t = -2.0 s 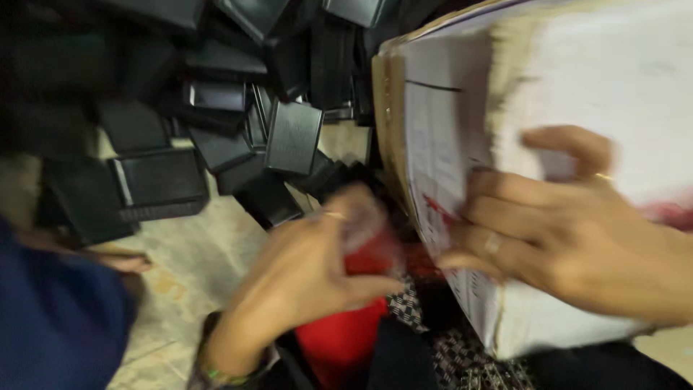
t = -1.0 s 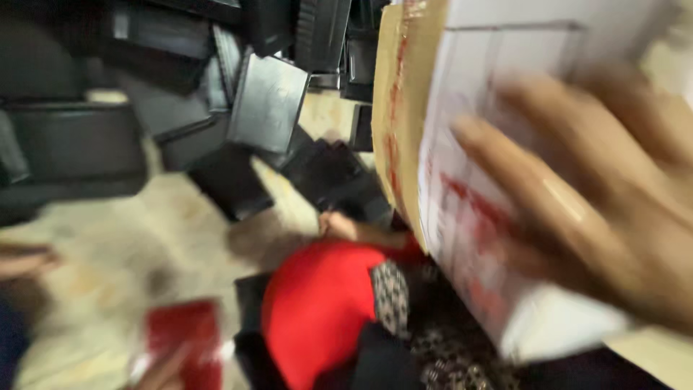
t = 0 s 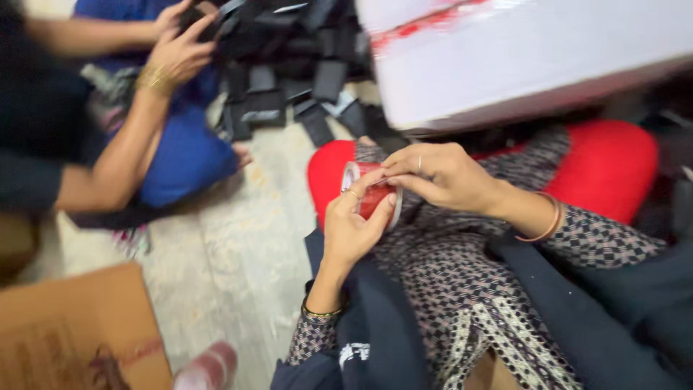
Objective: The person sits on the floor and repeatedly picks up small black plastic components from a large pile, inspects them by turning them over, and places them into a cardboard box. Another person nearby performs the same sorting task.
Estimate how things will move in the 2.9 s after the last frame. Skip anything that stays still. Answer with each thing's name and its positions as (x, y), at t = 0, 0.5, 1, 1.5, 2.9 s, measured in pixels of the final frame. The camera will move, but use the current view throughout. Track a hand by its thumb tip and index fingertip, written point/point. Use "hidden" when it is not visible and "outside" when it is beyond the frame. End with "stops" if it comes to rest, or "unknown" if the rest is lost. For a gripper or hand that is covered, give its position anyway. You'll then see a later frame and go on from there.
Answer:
red tape roll: (372, 195) (442, 219) (408, 238) (235, 293) hidden
white and brown cardboard box: (520, 60) (520, 60) (520, 60) (520, 60) (503, 18)
left hand: (392, 197)/(382, 171) (438, 201)/(438, 201) (391, 209)/(397, 195) (262, 280)/(256, 275) (334, 72)/(349, 60)
right hand: (397, 186)/(387, 171) (483, 204)/(472, 178) (445, 250)/(411, 242) (461, 219)/(449, 202) outside

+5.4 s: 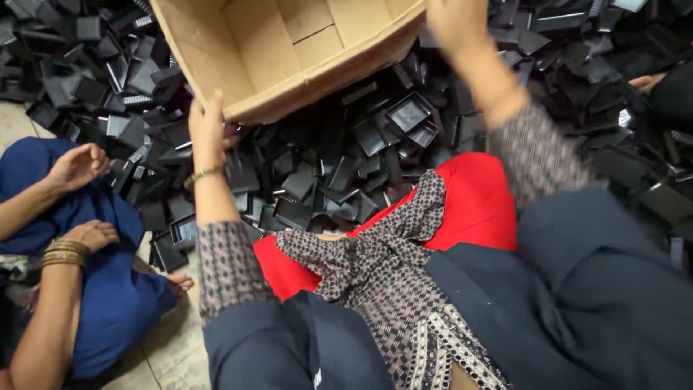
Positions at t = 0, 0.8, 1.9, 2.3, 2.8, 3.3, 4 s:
white and brown cardboard box: (292, 49) (285, 69) stops
black plastic case: hidden (353, 217) (345, 206) (331, 229) hidden hidden hidden
black plastic case: hidden hidden hidden hidden hidden (293, 233) (338, 213)
left hand: (217, 92)/(213, 87) (350, 205)/(350, 200) (327, 196)/(327, 180) (320, 222)/(306, 195) (317, 215)/(324, 211) (271, 218)/(272, 206) (295, 202)/(319, 179)
right hand: (419, 16)/(429, 17) (370, 226)/(359, 206) (360, 233)/(354, 201) (348, 214)/(340, 199) (365, 165)/(370, 159) (332, 207)/(350, 183) (351, 236)/(347, 204)

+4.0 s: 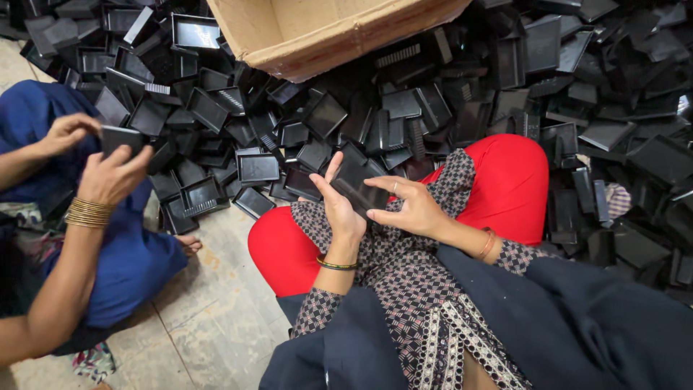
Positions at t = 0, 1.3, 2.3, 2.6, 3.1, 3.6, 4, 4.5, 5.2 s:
black plastic case: hidden (359, 197) (362, 180) (356, 190) (357, 193) (336, 182) hidden hidden hidden
black plastic case: hidden hidden hidden hidden hidden hidden hidden (333, 194) (345, 188)
left hand: (313, 176)/(339, 152) (336, 181)/(346, 162) (317, 163)/(343, 145) (303, 167)/(341, 158) (307, 168)/(341, 162) (290, 171)/(311, 162) (296, 181)/(318, 176) (306, 179)/(303, 154) (299, 175)/(327, 154)
right hand: (372, 216)/(369, 181) (382, 184)/(381, 184) (375, 200)/(372, 172) (370, 215)/(364, 187) (370, 228)/(366, 191) (362, 176)/(367, 166) (389, 165)/(375, 135) (362, 184)/(372, 177) (368, 201)/(366, 176)

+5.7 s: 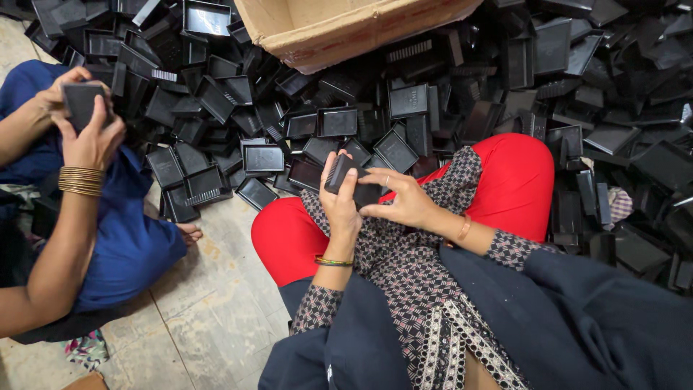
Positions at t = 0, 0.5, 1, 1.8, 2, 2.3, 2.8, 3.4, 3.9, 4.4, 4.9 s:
black plastic case: (349, 180) (361, 20) hidden hidden hidden hidden hidden hidden hidden hidden hidden
black plastic case: hidden hidden (373, 175) (377, 181) (376, 172) (366, 181) (360, 193) hidden hidden hidden hidden
black plastic case: hidden hidden hidden hidden hidden hidden hidden hidden (343, 193) (345, 192) (369, 200)
left hand: (353, 172)/(335, 152) (292, 172)/(303, 153) (360, 179)/(362, 174) (361, 167)/(361, 173) (357, 158)/(361, 162) (320, 161)/(350, 145) (355, 177)/(345, 155) (333, 171)/(357, 173) (328, 175)/(332, 163) (331, 169)/(333, 160) (354, 169)/(368, 171)
right hand: (369, 205)/(367, 176) (377, 109)/(374, 101) (384, 194)/(386, 191) (390, 178)/(388, 150) (377, 190)/(386, 147) (372, 206)/(373, 169) (376, 195)/(368, 185) (375, 143)/(380, 137) (395, 85)/(392, 73) (379, 88)/(383, 86) (420, 152)/(424, 138)

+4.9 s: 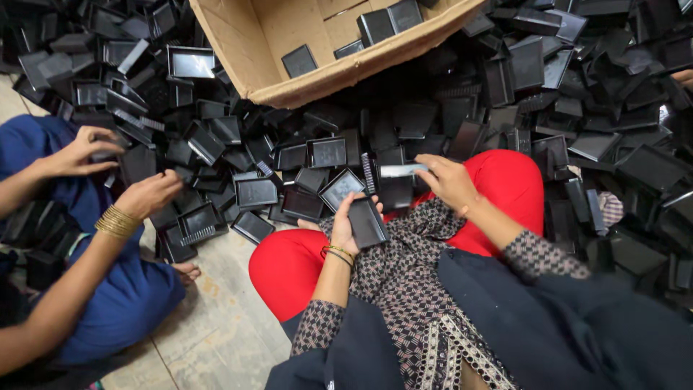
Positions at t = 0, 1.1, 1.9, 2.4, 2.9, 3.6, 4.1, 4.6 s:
black plastic case: (367, 223) (358, 193) (354, 192) (348, 44) hidden hidden hidden hidden
black plastic lid: (403, 171) (365, 197) (361, 197) (348, 44) hidden hidden hidden hidden
black plastic case: hidden hidden hidden hidden (351, 197) (355, 209) (371, 197) (374, 171)
left hand: (350, 193)/(364, 194) (356, 190)/(342, 168) (355, 185)/(336, 163) (300, 189)/(290, 165) (364, 196)/(334, 180) (337, 178)/(352, 182) (356, 161)/(364, 167) (360, 146)/(368, 147)
right hand: (414, 173)/(416, 159) (371, 220)/(366, 184) (376, 219)/(368, 184) (362, 104)/(361, 100) (360, 217)/(358, 200) (401, 101)/(400, 100) (413, 93)/(410, 93) (388, 186)/(379, 164)

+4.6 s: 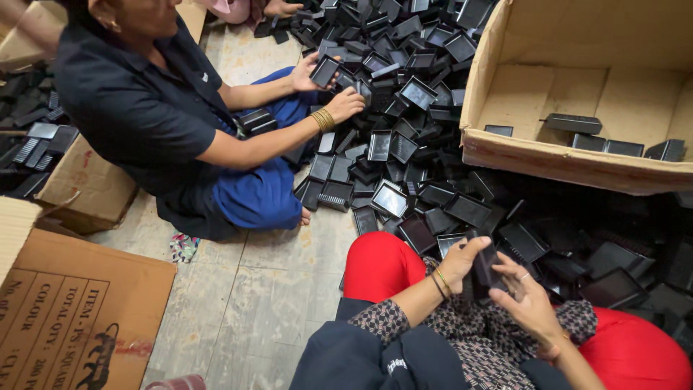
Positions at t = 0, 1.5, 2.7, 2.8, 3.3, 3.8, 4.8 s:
black plastic case: hidden hidden (473, 256) (470, 259) (462, 269) (467, 259) (462, 267)
left hand: (487, 240)/(493, 247) (455, 235)/(458, 234) (469, 233)/(468, 224) (461, 230)/(470, 225) (455, 234)/(460, 232) (441, 225)/(460, 230) (473, 267)/(472, 236)
right hand: (490, 289)/(494, 267) (469, 273)/(485, 233) (464, 271)/(470, 246) (467, 273)/(474, 249) (465, 282)/(471, 271) (477, 275)/(487, 262) (470, 287)/(464, 268)

